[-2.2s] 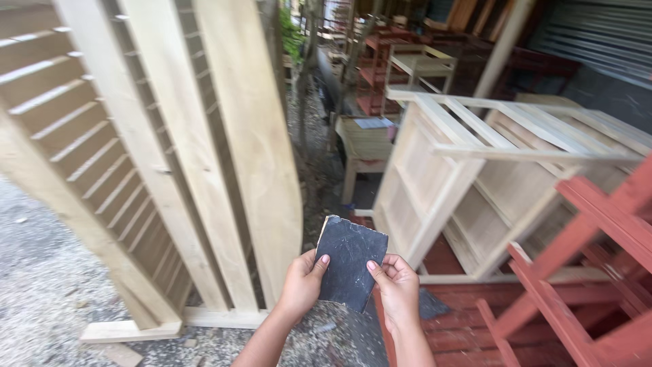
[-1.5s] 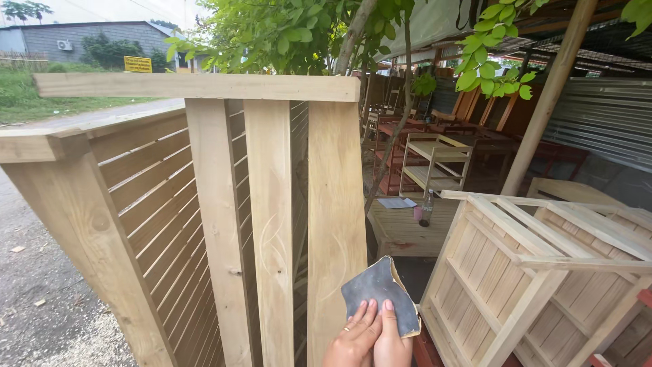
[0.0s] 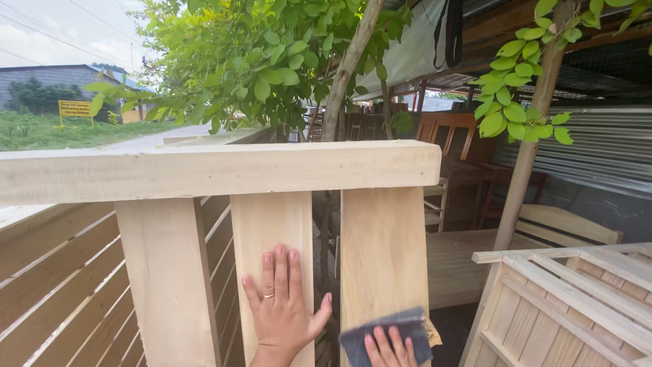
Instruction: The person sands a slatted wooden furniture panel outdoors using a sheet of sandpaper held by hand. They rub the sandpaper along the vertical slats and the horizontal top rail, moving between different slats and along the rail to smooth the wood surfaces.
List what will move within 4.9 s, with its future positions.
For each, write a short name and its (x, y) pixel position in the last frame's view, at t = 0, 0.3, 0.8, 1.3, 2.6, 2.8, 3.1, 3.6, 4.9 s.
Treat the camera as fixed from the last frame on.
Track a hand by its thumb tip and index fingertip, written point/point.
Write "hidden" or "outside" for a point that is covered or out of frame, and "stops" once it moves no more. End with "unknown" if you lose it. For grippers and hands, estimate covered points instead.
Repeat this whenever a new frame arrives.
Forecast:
dark gray folded sandpaper sheet: (387, 342) (373, 254) (384, 264) (367, 269) (376, 290) (354, 266) (361, 272) (366, 285) (362, 315)
left hand: (318, 293)/(289, 252) (312, 300)/(287, 255) (314, 294)/(297, 256) (300, 289)/(283, 252) (315, 288)/(307, 253) (314, 288)/(306, 252) (314, 289)/(305, 253) (312, 288)/(303, 252) (303, 290)/(298, 254)
right hand: (371, 329)/(368, 307) (363, 291)/(358, 260) (365, 295)/(367, 265) (366, 297)/(355, 271) (362, 312)/(341, 279) (356, 309)/(341, 276) (362, 309)/(345, 278) (366, 314)/(344, 280) (364, 310)/(347, 290)

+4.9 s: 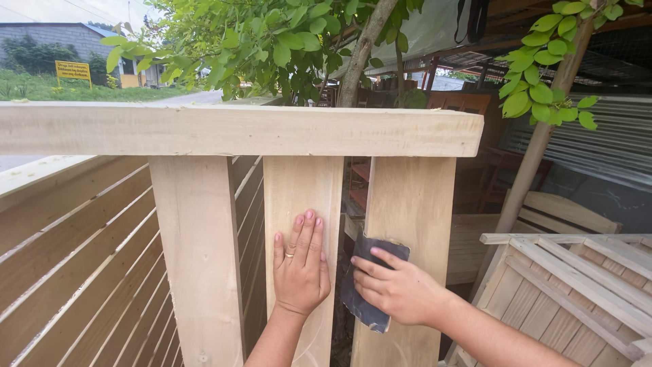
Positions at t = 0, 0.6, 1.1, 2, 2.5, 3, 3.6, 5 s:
dark gray folded sandpaper sheet: (373, 277) (373, 276) (408, 221) (400, 196) (388, 210) (406, 316) (423, 258) (430, 303)
left hand: (319, 252)/(316, 218) (317, 249)/(315, 216) (320, 243)/(312, 212) (315, 252)/(310, 217) (322, 268)/(332, 243) (371, 280)/(338, 245) (371, 251)/(367, 249) (364, 247)/(361, 257)
right hand: (375, 272)/(360, 254) (374, 268)/(354, 251) (390, 273)/(374, 244) (394, 246)/(387, 219) (389, 260)/(374, 240) (413, 322)/(391, 313) (408, 284)/(426, 254) (411, 298)/(448, 276)

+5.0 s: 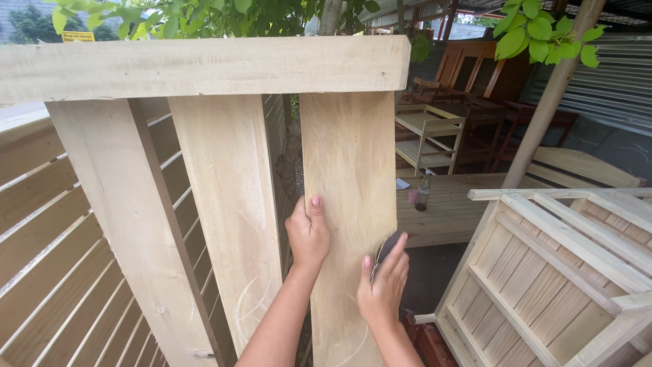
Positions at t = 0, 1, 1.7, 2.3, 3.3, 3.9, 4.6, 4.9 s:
dark gray folded sandpaper sheet: (385, 253) (382, 262) (377, 191) (363, 222) (378, 267) (349, 287) (346, 165) (352, 314)
left hand: (316, 197)/(319, 208) (327, 198)/(320, 194) (310, 198)/(309, 197) (294, 200)/(291, 201) (285, 206)/(283, 208) (268, 210)/(283, 216) (285, 206)/(299, 204) (287, 259)/(280, 230)
right hand: (366, 248)/(407, 226) (359, 257)/(404, 231) (357, 201)/(387, 174) (348, 227)/(374, 201) (360, 268)/(383, 235) (319, 286)/(323, 260) (342, 196)/(330, 165) (342, 316)/(318, 298)

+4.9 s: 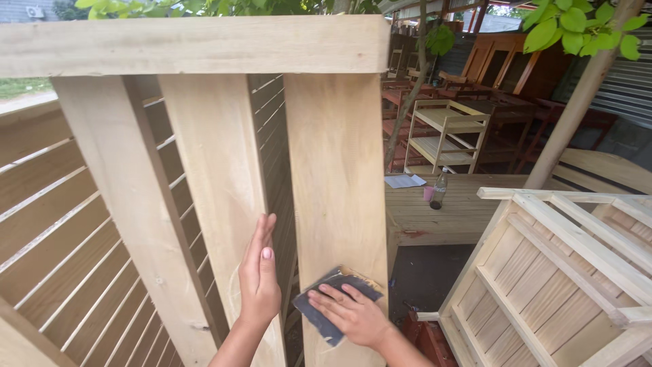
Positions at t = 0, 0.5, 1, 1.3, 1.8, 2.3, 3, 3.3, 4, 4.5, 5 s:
dark gray folded sandpaper sheet: (337, 303) (335, 272) (334, 241) (356, 155) (362, 171) (348, 152) (325, 242) (358, 156) (381, 248) (416, 262) (431, 191)
left hand: (270, 243)/(267, 214) (266, 220)/(262, 188) (270, 220)/(267, 191) (277, 221)/(267, 194) (261, 227)/(263, 197) (263, 224)/(259, 188) (263, 225)/(255, 190) (265, 226)/(257, 192) (335, 238)/(325, 211) (376, 241)/(376, 251) (355, 235)/(346, 213)
right hand: (328, 303)/(304, 284) (327, 276)/(301, 261) (323, 255)/(305, 232) (336, 196)/(321, 172) (343, 205)/(327, 182) (333, 194)/(316, 172) (323, 255)/(301, 237) (348, 195)/(331, 172) (400, 244)/(388, 226) (457, 291)/(411, 221) (391, 197)/(462, 159)

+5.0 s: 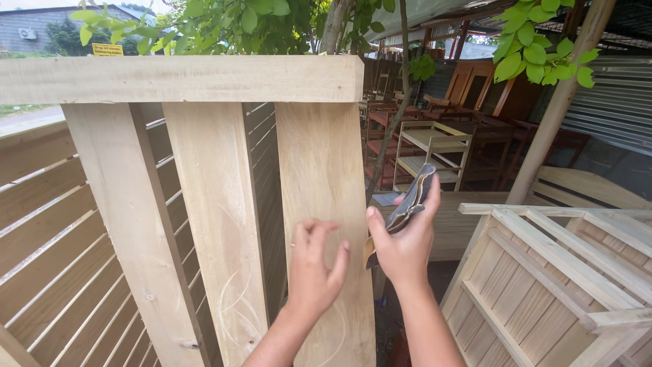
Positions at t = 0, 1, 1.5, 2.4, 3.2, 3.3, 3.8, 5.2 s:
dark gray folded sandpaper sheet: (407, 204) (348, 153) (342, 162) (349, 186) (348, 157) (339, 167) (363, 219) (342, 154)
left hand: (340, 245)/(331, 225) (289, 161)/(305, 169) (281, 166)/(308, 168) (286, 181)/(305, 200) (290, 183)/(311, 190) (288, 183)/(311, 191) (287, 178)/(300, 200) (278, 216)/(279, 187)
right hand: (372, 209)/(433, 175) (340, 177)/(324, 136) (336, 195)/(316, 157) (341, 219)/(322, 178) (339, 186)/(317, 147) (332, 196)/(308, 159) (349, 224)/(326, 192) (333, 187)/(311, 149)

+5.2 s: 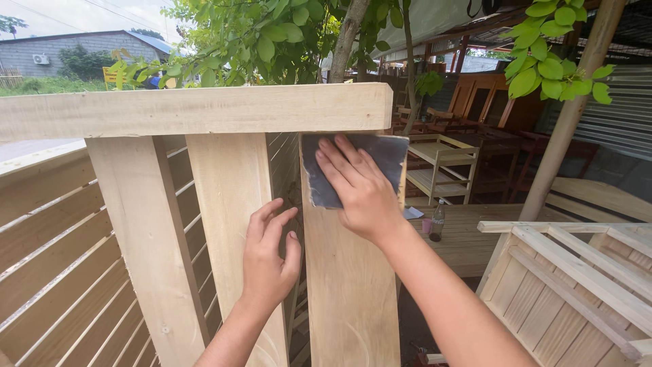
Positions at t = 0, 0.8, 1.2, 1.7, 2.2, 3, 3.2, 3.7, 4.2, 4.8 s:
dark gray folded sandpaper sheet: (354, 171) (366, 258) (359, 308) (301, 325) (241, 183) (234, 181) (251, 248) (261, 219) (253, 181) (257, 273)
left hand: (291, 235)/(292, 206) (281, 249)/(266, 189) (215, 278)/(234, 264) (284, 306)/(297, 296) (239, 219)/(249, 187) (244, 223)/(252, 189) (253, 247)/(265, 216) (262, 239)/(271, 207) (252, 231)/(261, 198) (258, 294)/(267, 267)
right hand: (346, 205)/(323, 167) (362, 252)/(328, 229) (354, 304)/(328, 280) (332, 304)/(321, 297) (316, 281)/(312, 269) (285, 248)/(297, 227) (303, 244)/(303, 220) (319, 254)/(319, 221) (314, 256)/(319, 217) (314, 258)/(319, 217)

